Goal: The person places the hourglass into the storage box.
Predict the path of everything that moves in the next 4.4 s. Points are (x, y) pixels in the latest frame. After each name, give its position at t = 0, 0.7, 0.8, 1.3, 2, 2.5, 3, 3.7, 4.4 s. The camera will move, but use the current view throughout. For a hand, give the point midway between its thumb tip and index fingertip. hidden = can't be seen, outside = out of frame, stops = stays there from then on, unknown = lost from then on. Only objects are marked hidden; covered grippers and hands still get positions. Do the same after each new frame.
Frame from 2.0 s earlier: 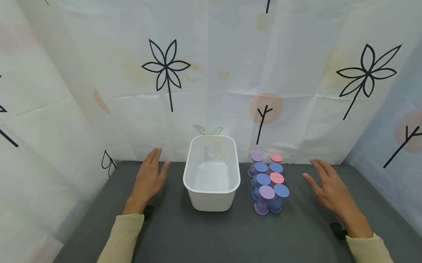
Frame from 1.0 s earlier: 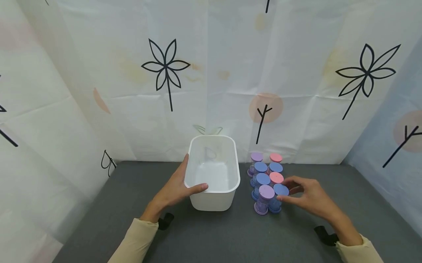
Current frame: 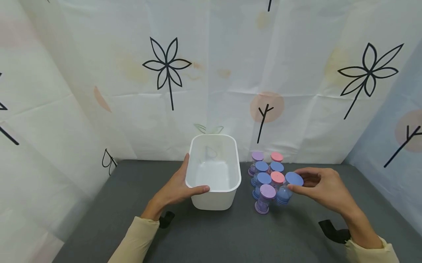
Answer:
blue hourglass: (288, 189) (282, 178) (282, 177) (272, 163) (216, 136) (203, 148) (202, 153) (205, 157) (206, 156)
right hand: (291, 182) (285, 169) (285, 169) (275, 154) (215, 127) (200, 140) (199, 148) (202, 146) (237, 154)

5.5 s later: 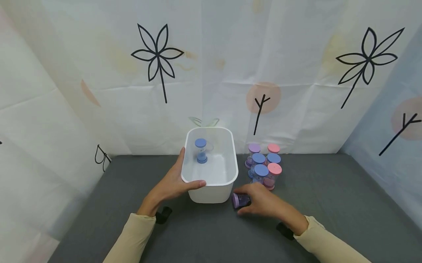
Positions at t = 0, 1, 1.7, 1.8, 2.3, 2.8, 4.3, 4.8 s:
purple hourglass: (247, 199) (256, 194) (264, 172) (264, 162) (219, 139) (200, 147) (200, 161) (200, 160)
right hand: (236, 204) (247, 197) (268, 165) (267, 155) (217, 130) (195, 139) (199, 146) (235, 135)

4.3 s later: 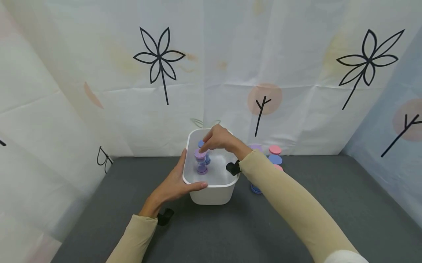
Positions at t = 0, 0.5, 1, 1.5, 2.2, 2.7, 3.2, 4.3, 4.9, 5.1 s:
pink hourglass: (278, 170) (278, 170) (278, 170) (277, 178) (285, 174) (267, 152) (212, 146) (208, 159) (199, 171) (200, 171)
right hand: (200, 147) (236, 136) (289, 160) (280, 173) (284, 166) (265, 145) (205, 138) (203, 154) (194, 167) (195, 167)

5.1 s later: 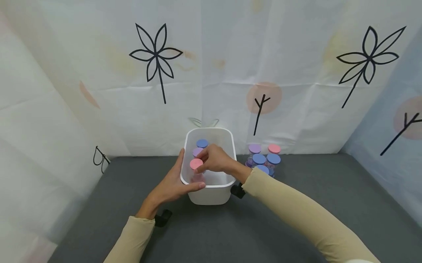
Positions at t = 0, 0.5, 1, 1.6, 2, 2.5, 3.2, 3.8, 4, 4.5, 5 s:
blue hourglass: (262, 172) (262, 172) (262, 172) (261, 180) (261, 181) (270, 166) (207, 164) (195, 176) (194, 177) (197, 179) (197, 179)
right hand: (194, 167) (205, 151) (259, 159) (258, 172) (260, 174) (273, 159) (205, 156) (192, 178) (191, 178) (224, 152) (278, 148)

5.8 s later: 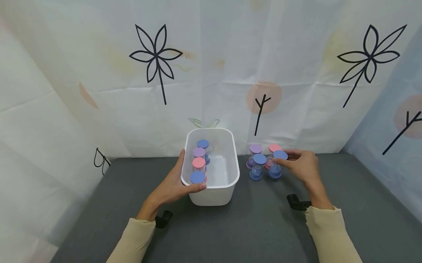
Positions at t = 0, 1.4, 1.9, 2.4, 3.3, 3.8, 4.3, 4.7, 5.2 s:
blue hourglass: (278, 165) (220, 141) (217, 149) (217, 153) stops
blue hourglass: (257, 167) (257, 167) hidden hidden (258, 167) (261, 163) (265, 146) (239, 141) (215, 154)
right hand: (279, 156) (216, 134) (213, 141) (215, 139) (260, 160) (263, 155) (274, 142) (245, 135) (212, 146)

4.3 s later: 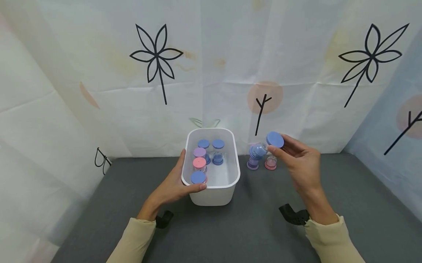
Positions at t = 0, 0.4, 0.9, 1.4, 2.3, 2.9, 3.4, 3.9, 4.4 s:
blue hourglass: (266, 146) (239, 141) (215, 154) (215, 155) (213, 158) stops
right hand: (274, 142) (245, 135) (212, 146) (211, 148) (211, 152) (212, 153) (227, 138) (259, 144) (256, 149)

